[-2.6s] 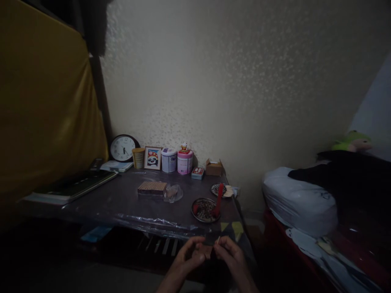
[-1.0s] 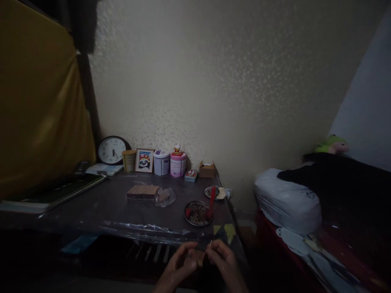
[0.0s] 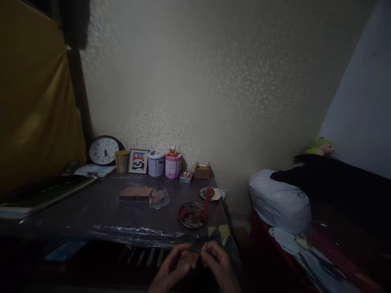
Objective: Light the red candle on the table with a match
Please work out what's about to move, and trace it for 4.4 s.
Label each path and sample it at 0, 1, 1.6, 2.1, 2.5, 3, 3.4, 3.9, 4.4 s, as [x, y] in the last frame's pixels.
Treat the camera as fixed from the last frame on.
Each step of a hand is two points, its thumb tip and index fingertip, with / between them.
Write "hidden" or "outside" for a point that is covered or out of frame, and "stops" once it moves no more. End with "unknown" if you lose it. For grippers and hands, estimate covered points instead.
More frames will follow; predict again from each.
small brown matchbox: [192, 259] [191, 259] [190, 256] [185, 255] [189, 254] [185, 249] [188, 247] stops
wooden matchstick: [205, 246] [206, 246] [209, 240] [208, 241] [208, 244] [209, 234] [196, 241] stops
left hand: [186, 264]/[190, 248] [188, 267]/[192, 252] [187, 263]/[190, 252] [184, 255]/[190, 247] [184, 256]/[190, 246] [185, 252]/[189, 243] [185, 252]/[187, 245] [185, 249]/[187, 244] [182, 248]/[185, 242]
right hand: [200, 251]/[204, 258] [202, 250]/[204, 257] [206, 245]/[207, 240] [206, 243]/[206, 238] [209, 241]/[207, 243] [214, 232]/[212, 236] [202, 250]/[198, 247] [201, 251]/[197, 247] [201, 248]/[196, 244]

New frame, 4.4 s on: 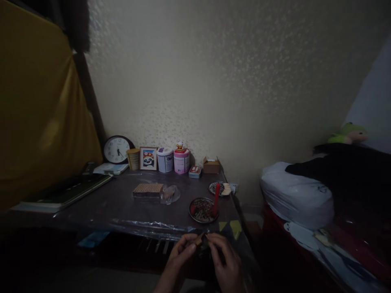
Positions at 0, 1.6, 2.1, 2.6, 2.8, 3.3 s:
small brown matchbox: [197, 242] [195, 235] [191, 237] stops
wooden matchstick: [206, 236] hidden [227, 217] [226, 205] [226, 200] [228, 187]
left hand: [194, 244]/[197, 238] [190, 239]/[193, 237] stops

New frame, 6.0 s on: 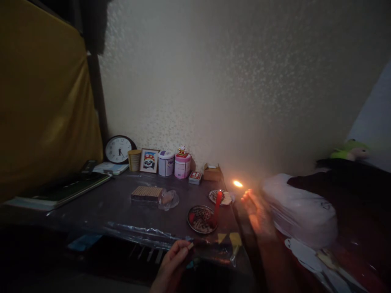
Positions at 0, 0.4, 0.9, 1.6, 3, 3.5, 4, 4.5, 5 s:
small brown matchbox: [189, 247] [190, 248] [191, 250] [191, 251] hidden [198, 259] [199, 260] [193, 262] [195, 260]
wooden matchstick: [243, 189] [266, 208] [257, 222] [252, 219] hidden hidden hidden hidden hidden
right hand: [255, 191]/[255, 194] [270, 210]/[271, 216] [266, 219]/[263, 215] [260, 226]/[258, 224] [234, 196]/[234, 198] [204, 269]/[201, 256] [202, 274]/[201, 259] [199, 277]/[197, 263] [200, 272]/[198, 259]

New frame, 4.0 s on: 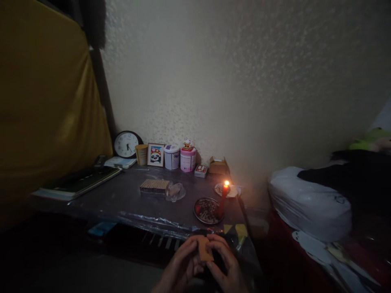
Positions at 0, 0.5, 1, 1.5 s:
left hand: [197, 242]/[204, 239] [199, 245]/[203, 240] [198, 245]/[204, 237] [199, 251]/[203, 228]
right hand: [208, 261]/[207, 248] [206, 264]/[203, 251] [206, 260]/[204, 248] [210, 259]/[207, 239]

